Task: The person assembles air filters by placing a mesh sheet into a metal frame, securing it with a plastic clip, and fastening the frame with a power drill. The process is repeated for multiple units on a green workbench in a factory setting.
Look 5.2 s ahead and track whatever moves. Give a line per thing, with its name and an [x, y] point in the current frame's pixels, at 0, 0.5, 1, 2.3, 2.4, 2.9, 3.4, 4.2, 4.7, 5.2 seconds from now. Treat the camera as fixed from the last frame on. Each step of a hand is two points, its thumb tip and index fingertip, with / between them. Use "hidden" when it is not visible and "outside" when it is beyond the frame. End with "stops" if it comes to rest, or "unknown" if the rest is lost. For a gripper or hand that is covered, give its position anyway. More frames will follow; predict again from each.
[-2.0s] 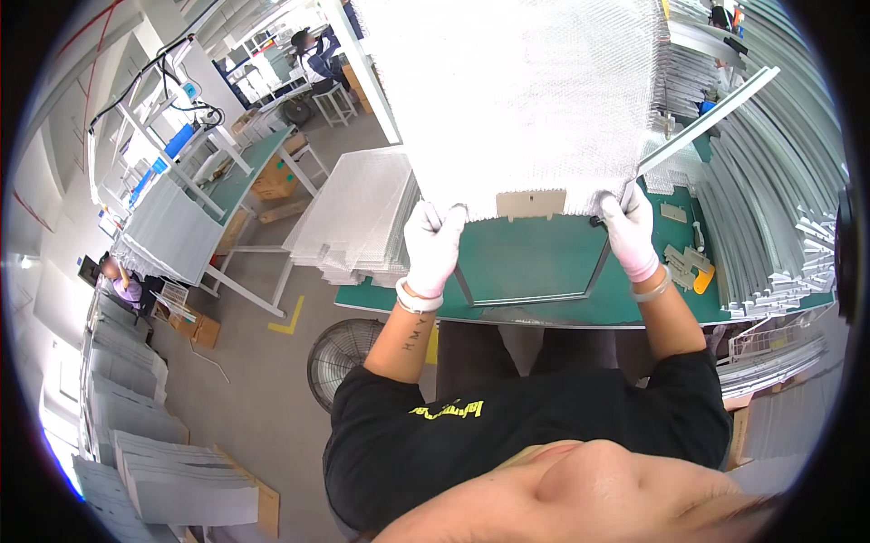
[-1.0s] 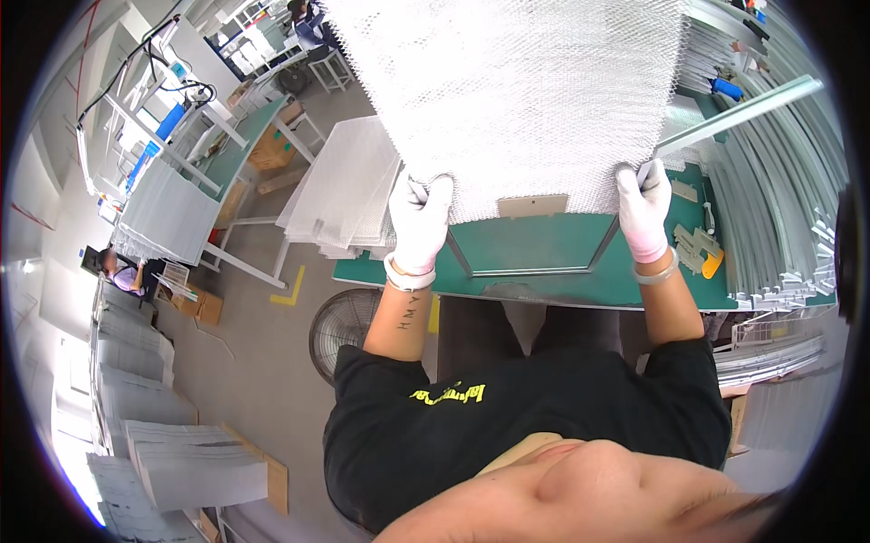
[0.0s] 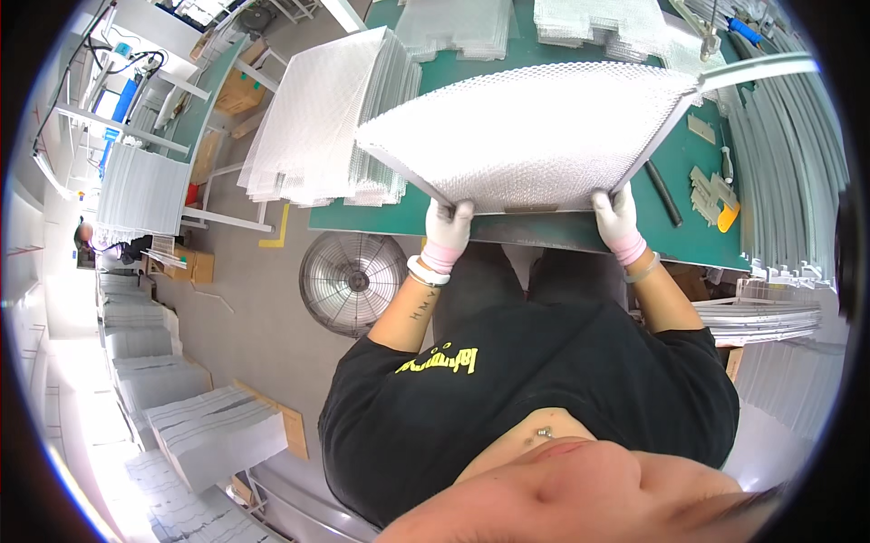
silver mesh sheet with beige clip: [530, 140] [532, 138] [548, 180] [562, 210] [558, 274] [554, 318] [550, 317] [513, 132] [540, 138] [533, 149]
metal filter frame: [530, 149] [533, 146] [548, 187] [563, 212] [560, 275] [555, 320] [551, 319] [513, 138] [540, 143] [533, 142]
left hand: [476, 203]/[455, 177] [472, 197]/[440, 163] [454, 189]/[457, 175] [468, 241]/[465, 223] [473, 303]/[490, 285] [479, 256]/[495, 227] [461, 230]/[475, 211] [422, 126]/[408, 141] [423, 136]/[413, 151] [427, 146]/[418, 153]
right hand: [585, 196]/[600, 164] [615, 179]/[626, 142] [690, 152]/[683, 142] [687, 184]/[679, 168] [680, 286]/[675, 275] [644, 352]/[664, 346] [663, 358]/[661, 342] [601, 160]/[650, 114] [648, 91]/[690, 64] [659, 109]/[637, 69]

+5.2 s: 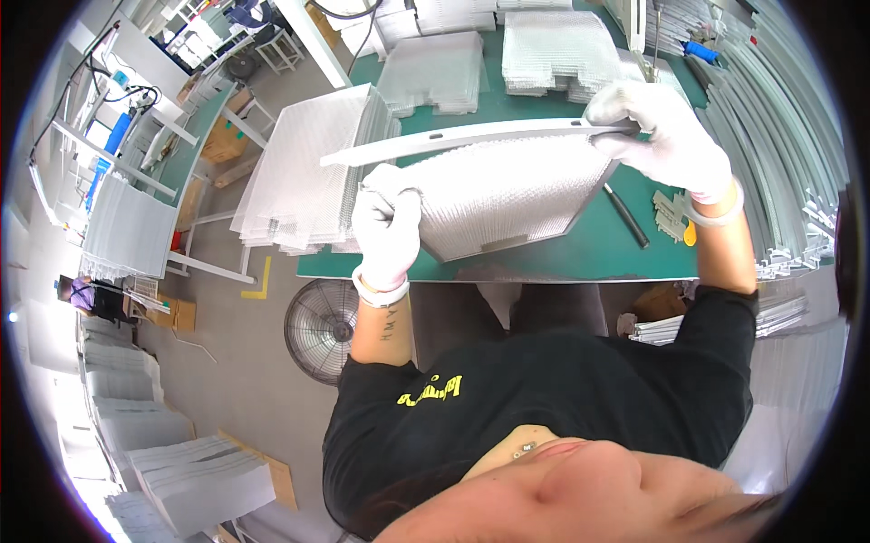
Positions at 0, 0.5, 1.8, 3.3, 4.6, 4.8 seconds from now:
silver mesh sheet with beige clip: [503, 190] [490, 201] [470, 200] [484, 159] [482, 151] [474, 152]
metal filter frame: [503, 183] [489, 195] [468, 196] [484, 156] [482, 148] [474, 149]
black-handled mallet: [623, 213] [623, 213] [623, 213] [766, 132] [618, 227] [618, 227]
power drill with gray screw feeder: hidden hidden hidden hidden [632, 40] [602, 44]
left hand: [411, 193]/[404, 199] [413, 176]/[348, 155] [389, 167]/[361, 150] [613, 162]/[599, 105] [615, 153]/[603, 151] [610, 152]/[596, 157]
right hand: [608, 142]/[587, 111] [546, 147]/[494, 132] [452, 156]/[398, 147] [752, 217]/[761, 162] unknown

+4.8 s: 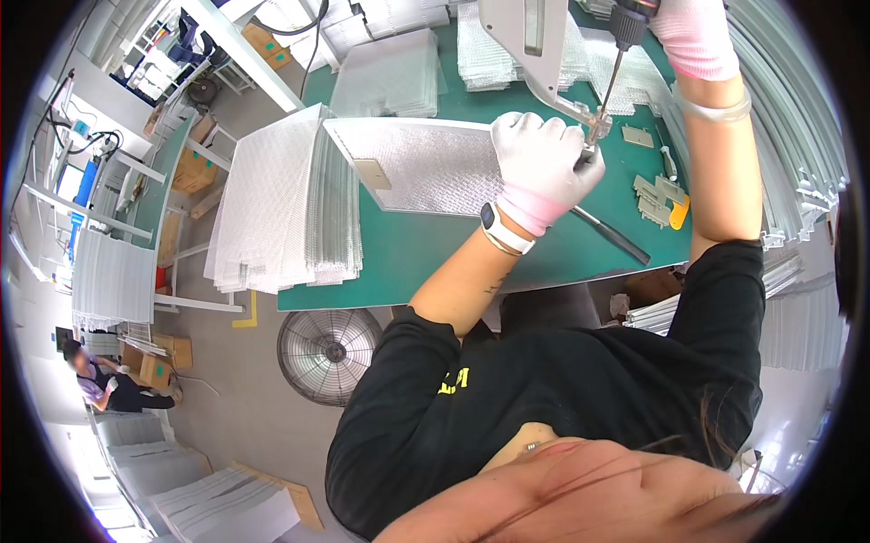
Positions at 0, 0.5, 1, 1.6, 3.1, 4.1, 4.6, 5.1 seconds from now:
silver mesh sheet with beige clip: [438, 166] [445, 159] [419, 164] hidden [560, 313] [571, 324] [560, 313] [544, 315]
metal filter frame: [438, 163] [445, 156] [417, 161] hidden [559, 303] [582, 313] [561, 302] [542, 308]
power drill with gray screw feeder: [571, 34] [561, 38] [510, 61] [512, 112] [531, 155] [508, 225] [509, 161] hidden
left hand: [588, 150]/[573, 157] [586, 150]/[583, 147] [591, 165]/[586, 155] [586, 171]/[583, 164] [522, 294]/[523, 280] [551, 310]/[551, 279] [533, 293]/[526, 267] [530, 266]/[516, 234]
right hand: outside outside outside outside [662, 40]/outside [633, 181]/[515, 145] [610, 61]/[531, 33] unknown

